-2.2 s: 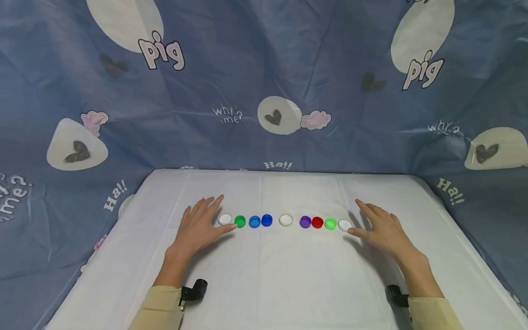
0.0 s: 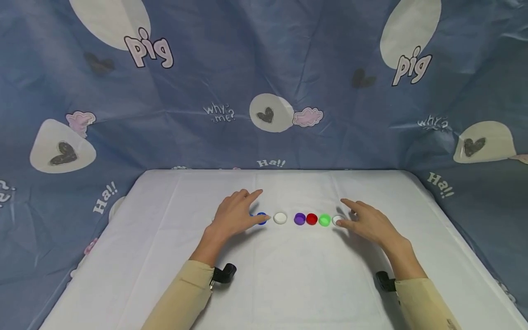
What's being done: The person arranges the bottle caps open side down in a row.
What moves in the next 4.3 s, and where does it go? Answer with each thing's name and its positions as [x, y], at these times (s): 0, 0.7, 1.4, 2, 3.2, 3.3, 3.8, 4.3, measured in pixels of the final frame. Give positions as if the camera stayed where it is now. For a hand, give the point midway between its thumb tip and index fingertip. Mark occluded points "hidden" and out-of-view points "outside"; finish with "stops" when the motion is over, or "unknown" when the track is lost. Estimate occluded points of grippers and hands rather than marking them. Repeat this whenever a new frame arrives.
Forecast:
left hand: [259, 204] [278, 205] [294, 210] [306, 213] [324, 216] [326, 216] [331, 218] [330, 220]

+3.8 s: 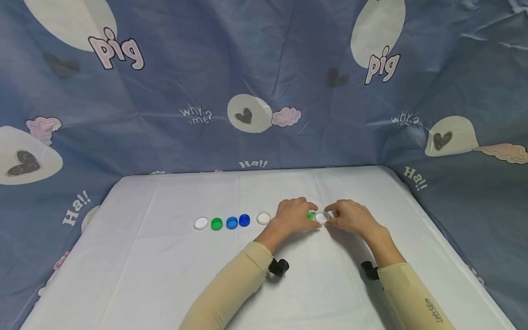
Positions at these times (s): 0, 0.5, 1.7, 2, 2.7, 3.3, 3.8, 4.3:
white bottle cap: [321, 218] [321, 218] [323, 213] [324, 212] [324, 210] [326, 206] stops
left hand: [313, 216] [312, 218] [315, 212] [315, 211] [316, 208] [317, 209] [316, 211] [321, 206]
right hand: [320, 217] [318, 218] [319, 213] [320, 212] [322, 210] [324, 207] [326, 205] [330, 208]

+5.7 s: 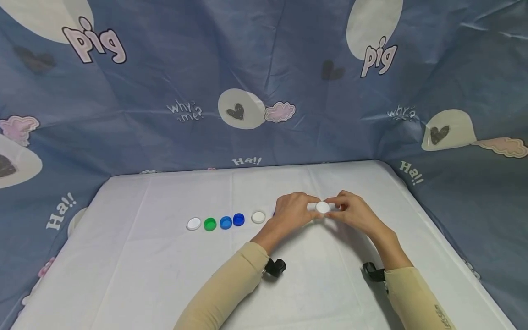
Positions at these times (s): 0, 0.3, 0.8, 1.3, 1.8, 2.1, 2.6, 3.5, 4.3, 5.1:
light green bottle cap: [305, 218] [305, 218] [305, 218] [305, 218] [305, 218] [305, 218] [305, 218] [305, 218] [301, 213] [301, 207]
left hand: [316, 208] [315, 208] [316, 209] [314, 212] [313, 212] [313, 212] [309, 212] [297, 214] [298, 216] [295, 208]
right hand: [319, 208] [318, 208] [318, 210] [317, 212] [316, 213] [316, 213] [315, 212] [304, 212] [298, 214] [298, 209]

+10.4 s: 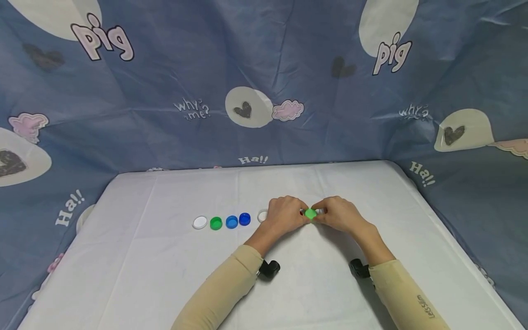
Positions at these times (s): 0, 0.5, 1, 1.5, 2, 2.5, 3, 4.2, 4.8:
red bottle cap: [298, 217] [298, 217] [298, 217] [298, 217] [298, 217] [295, 217] [296, 212] [294, 209] [293, 205]
left hand: [304, 214] [304, 214] [302, 214] [296, 215] [289, 214] [290, 218] [291, 214] [290, 208] [287, 205]
right hand: [306, 214] [307, 214] [307, 215] [303, 214] [298, 217] [294, 218] [292, 215] [293, 210] [293, 206]

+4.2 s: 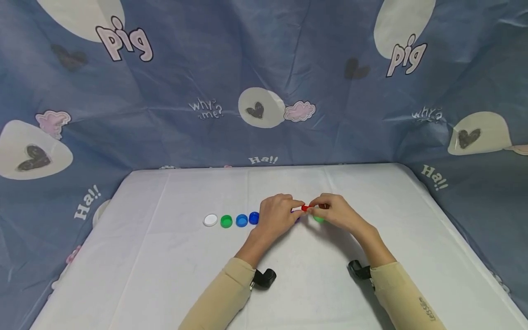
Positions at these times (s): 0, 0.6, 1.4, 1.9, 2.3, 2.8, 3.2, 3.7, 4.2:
purple bottle cap: [297, 219] [297, 219] [297, 219] [297, 219] [297, 219] [297, 219] [290, 214] [283, 209] [283, 209]
left hand: [300, 209] [297, 205] [297, 209] [299, 207] [299, 208] [296, 209] [284, 204] stops
right hand: [303, 210] [303, 206] [305, 208] [305, 208] [302, 206] [301, 208] [304, 207] [299, 207] [292, 210]

